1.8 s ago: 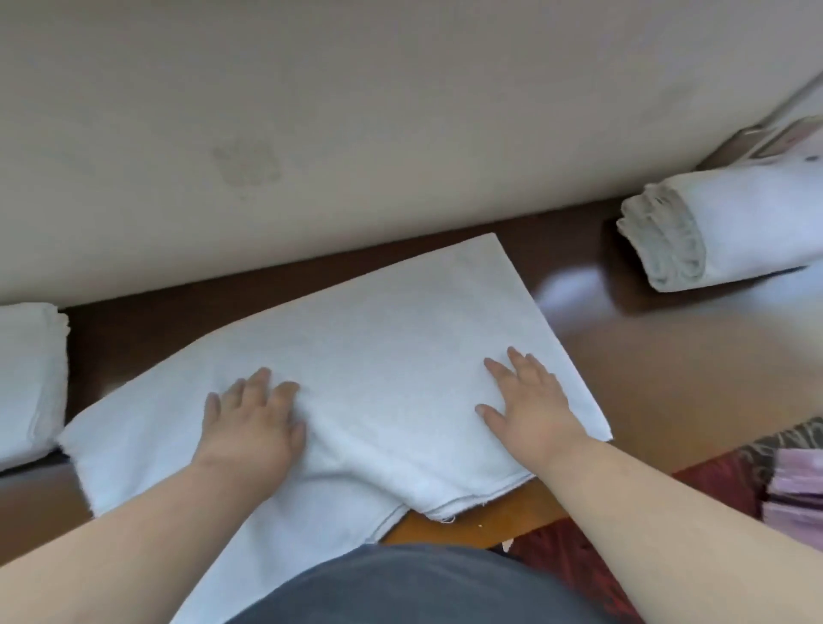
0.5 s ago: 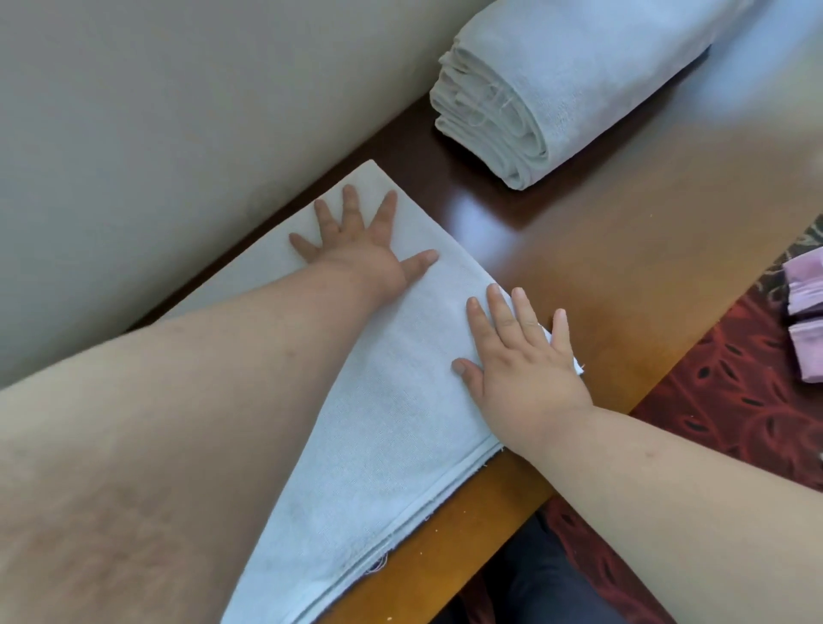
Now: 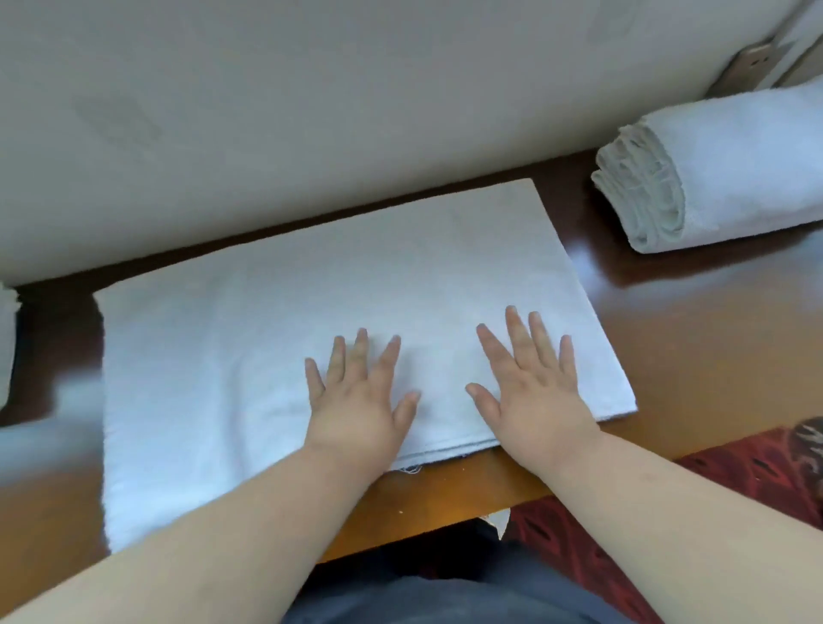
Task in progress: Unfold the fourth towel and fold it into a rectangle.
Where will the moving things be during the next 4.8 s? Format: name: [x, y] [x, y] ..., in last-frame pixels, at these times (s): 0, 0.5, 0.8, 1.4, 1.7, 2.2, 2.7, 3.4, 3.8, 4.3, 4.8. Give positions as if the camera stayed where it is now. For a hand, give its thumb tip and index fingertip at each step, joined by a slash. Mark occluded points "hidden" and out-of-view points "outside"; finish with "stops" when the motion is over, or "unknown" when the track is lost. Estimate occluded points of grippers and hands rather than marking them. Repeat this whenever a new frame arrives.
white towel with frayed edges: [354, 328] [368, 330] [325, 381] [289, 395] [353, 333] [333, 335] [315, 328] [314, 361] [314, 361] [398, 366] [410, 344]
left hand: [414, 389]/[391, 335] [233, 453]/[200, 407] [197, 449]/[176, 402] [114, 447]/[98, 413] [104, 474]/[82, 479] [94, 511]/[71, 524] [83, 529]/[73, 550] [179, 444]/[172, 389] [224, 429]/[216, 397] [528, 208]/[530, 189] [532, 202]/[518, 204]
right hand: [474, 381]/[487, 324] [240, 389]/[242, 348] [119, 354]/[122, 316] [109, 284]/[105, 254] [211, 444]/[220, 375] [182, 478]/[170, 419] [145, 549]/[105, 474] [436, 409]/[471, 354] [512, 378]/[536, 331] [585, 396]/[613, 390] [575, 409]/[596, 416]

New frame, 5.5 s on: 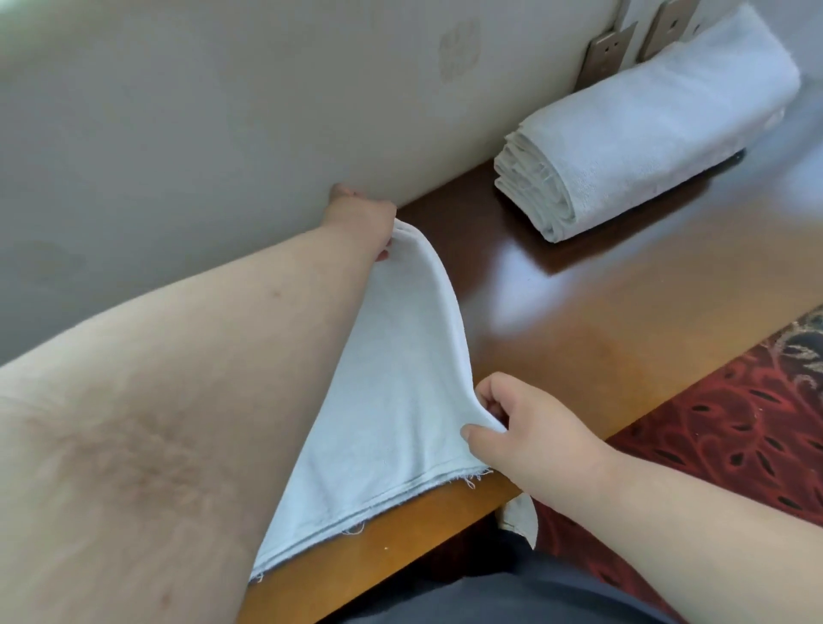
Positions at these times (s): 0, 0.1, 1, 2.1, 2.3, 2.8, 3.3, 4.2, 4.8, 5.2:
white towel with frayed edges: [360, 418] [339, 427] [144, 444] [212, 456] [215, 453] [225, 469] [201, 464] [216, 487] [243, 526] [147, 511]
right hand: [468, 430]/[475, 420] [451, 449]/[456, 436] outside [196, 411]/[182, 381] [211, 412]/[204, 364] [233, 512]/[275, 486] [234, 535]/[239, 458] [381, 577]/[337, 535] [412, 577]/[361, 547] [257, 454]/[264, 429]

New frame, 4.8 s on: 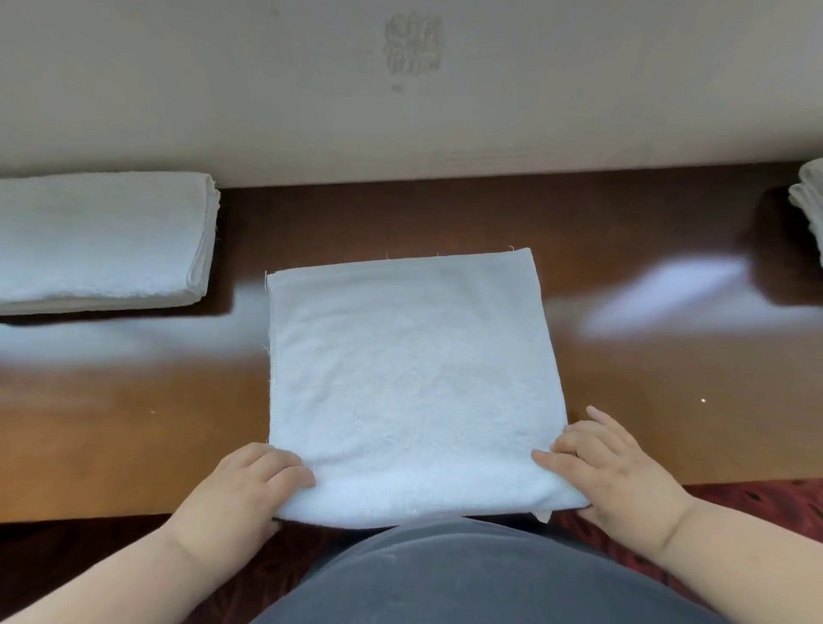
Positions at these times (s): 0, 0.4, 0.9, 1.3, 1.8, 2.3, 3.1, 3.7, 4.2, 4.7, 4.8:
white towel with frayed edges: [417, 386] [411, 329] [407, 302] [404, 299] [406, 297] [406, 297] [409, 310] [362, 291] [108, 242] [84, 235] [101, 250]
left hand: [255, 537]/[310, 483] [266, 349]/[220, 326] [289, 262]/[249, 229] [291, 277]/[245, 229] [399, 299]/[400, 260] [380, 292]/[384, 252] [289, 266]/[289, 318] [158, 280]/[133, 270] outside outside outside
right hand: [572, 503]/[539, 455] [560, 328]/[570, 309] [521, 231]/[530, 234] [528, 231]/[539, 236] [420, 288]/[427, 251] [423, 288]/[447, 239] [514, 275]/[527, 295] [487, 241]/[512, 219] [232, 186]/[274, 167] [161, 193]/[208, 186] [173, 209]/[217, 205]

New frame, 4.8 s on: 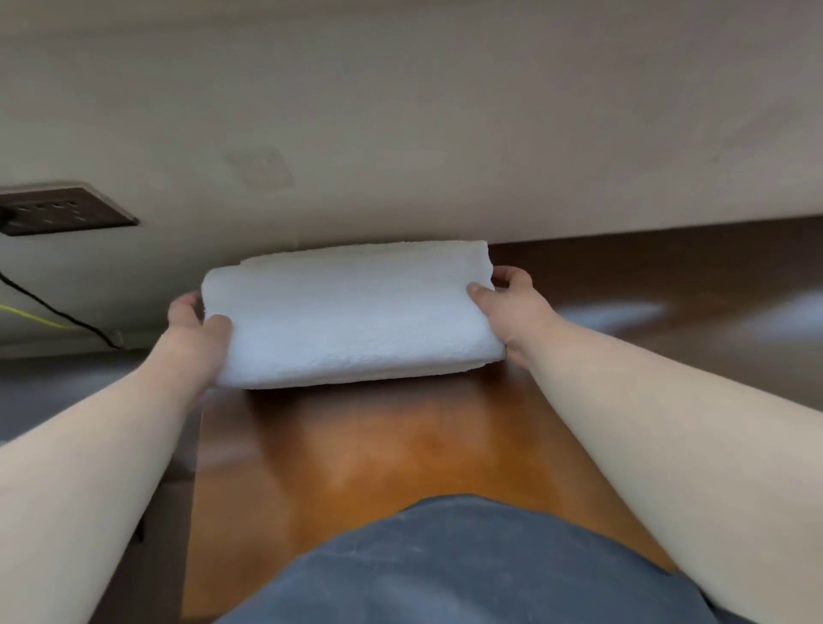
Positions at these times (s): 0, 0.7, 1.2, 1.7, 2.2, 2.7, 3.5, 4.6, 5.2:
white towel with frayed edges: [352, 314] [364, 326] stops
left hand: [216, 318]/[196, 294] [360, 313]/[349, 269] [397, 322]/[371, 262] outside unknown
right hand: [471, 279]/[492, 270] [400, 309]/[412, 259] [452, 316]/[471, 241] outside unknown

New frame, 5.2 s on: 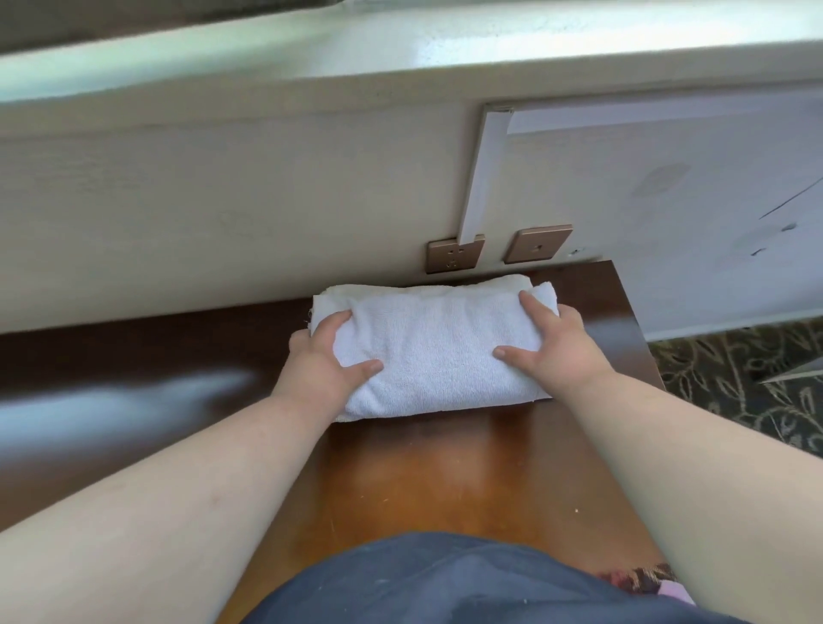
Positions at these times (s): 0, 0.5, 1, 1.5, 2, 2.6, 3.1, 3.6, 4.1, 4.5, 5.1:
thick folded white towel: [435, 350] [433, 357] [437, 357] [433, 349] [365, 336] outside outside outside outside outside outside
left hand: [382, 362]/[347, 311] [339, 348]/[284, 334] [362, 359]/[360, 387] [366, 345]/[356, 360] [253, 350]/[255, 354] outside outside outside outside outside outside
right hand: [493, 348]/[523, 292] [523, 342]/[570, 311] [518, 354]/[517, 372] [510, 344]/[525, 353] [467, 322]/[472, 315] outside outside outside outside outside outside

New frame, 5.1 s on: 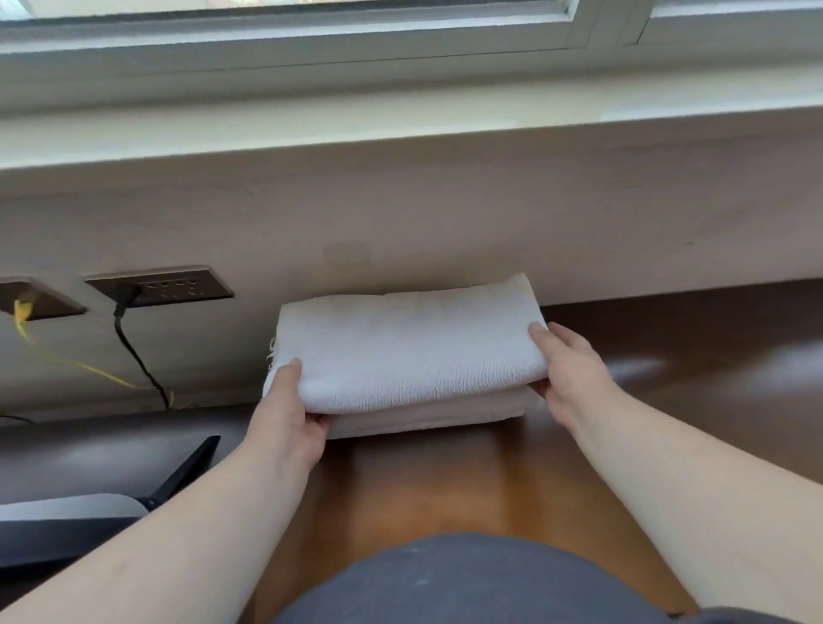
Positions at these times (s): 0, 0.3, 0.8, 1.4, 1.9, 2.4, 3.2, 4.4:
left hand: [307, 356]/[303, 359] [292, 346]/[287, 343] [360, 344]/[334, 299] [480, 375]/[446, 307] outside outside outside outside
right hand: [530, 324]/[541, 324] [526, 329]/[516, 315] [483, 337]/[490, 294] [530, 364]/[537, 298] outside outside outside outside

